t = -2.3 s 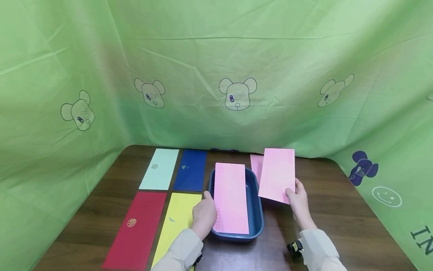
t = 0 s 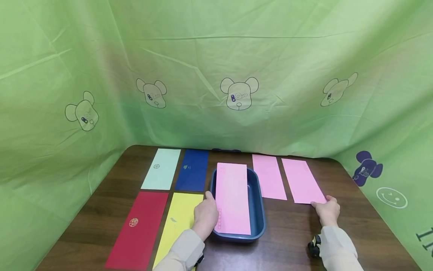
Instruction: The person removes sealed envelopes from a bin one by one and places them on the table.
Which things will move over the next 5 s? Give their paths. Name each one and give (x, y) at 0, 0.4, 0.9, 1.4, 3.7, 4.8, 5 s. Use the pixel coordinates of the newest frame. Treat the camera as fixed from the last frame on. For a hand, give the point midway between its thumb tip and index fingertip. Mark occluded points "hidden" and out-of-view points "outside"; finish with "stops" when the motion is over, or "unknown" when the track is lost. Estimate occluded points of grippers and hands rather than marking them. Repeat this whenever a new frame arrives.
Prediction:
right hand: (327, 202) (324, 202) (324, 201) (323, 201) (249, 195) stops

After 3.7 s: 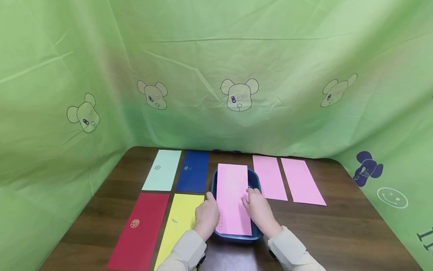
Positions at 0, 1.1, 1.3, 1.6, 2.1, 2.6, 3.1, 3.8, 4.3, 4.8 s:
pink envelope: (233, 199) (233, 197) (233, 197) (233, 196) (233, 196) (234, 197) (239, 192) (266, 185) (286, 193) (298, 207)
right hand: (250, 195) (251, 193) (251, 194) (252, 194) (252, 194) (252, 194) (258, 190) (288, 186) (308, 196) (319, 207)

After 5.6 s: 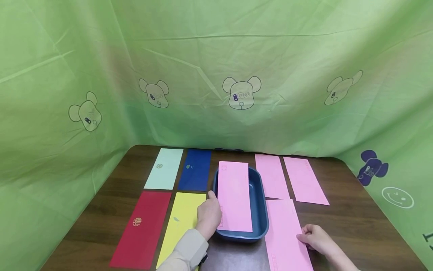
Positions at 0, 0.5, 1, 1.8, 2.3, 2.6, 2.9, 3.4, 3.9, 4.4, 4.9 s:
right hand: (305, 239) (304, 240) (304, 240) (305, 240) (304, 235) (292, 219) (275, 207) (247, 208) (247, 209) (248, 203) (251, 197)

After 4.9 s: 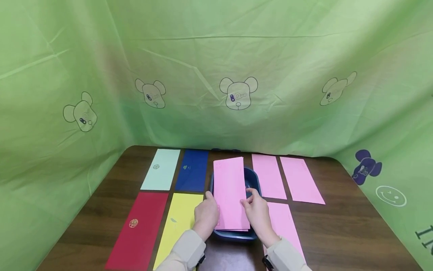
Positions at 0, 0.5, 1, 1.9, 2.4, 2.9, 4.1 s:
pink envelope: (230, 193) (231, 193) (231, 193) (232, 194) (232, 196) (232, 194) (276, 196)
right hand: (248, 197) (250, 197) (252, 198) (251, 198) (250, 200) (252, 197) (299, 201)

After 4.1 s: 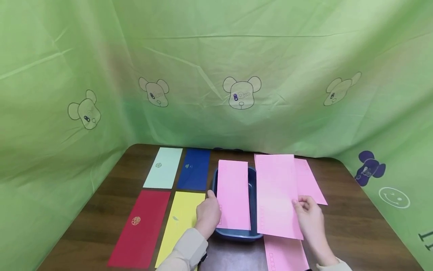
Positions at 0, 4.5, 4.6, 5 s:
pink envelope: (278, 196) hidden (325, 242) (325, 242)

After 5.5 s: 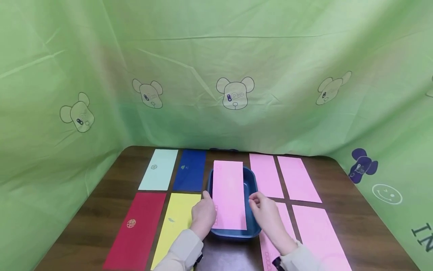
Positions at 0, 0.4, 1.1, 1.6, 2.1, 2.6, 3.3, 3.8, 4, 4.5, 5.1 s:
pink envelope: (229, 194) (229, 194) (228, 195) (227, 192) (228, 191) (229, 191) (229, 189) (228, 190) (227, 189) (227, 187) (226, 180)
right hand: (255, 201) (240, 208) (240, 214) (243, 206) (246, 203) (249, 203) (249, 200) (245, 203) (244, 200) (247, 201) (247, 198)

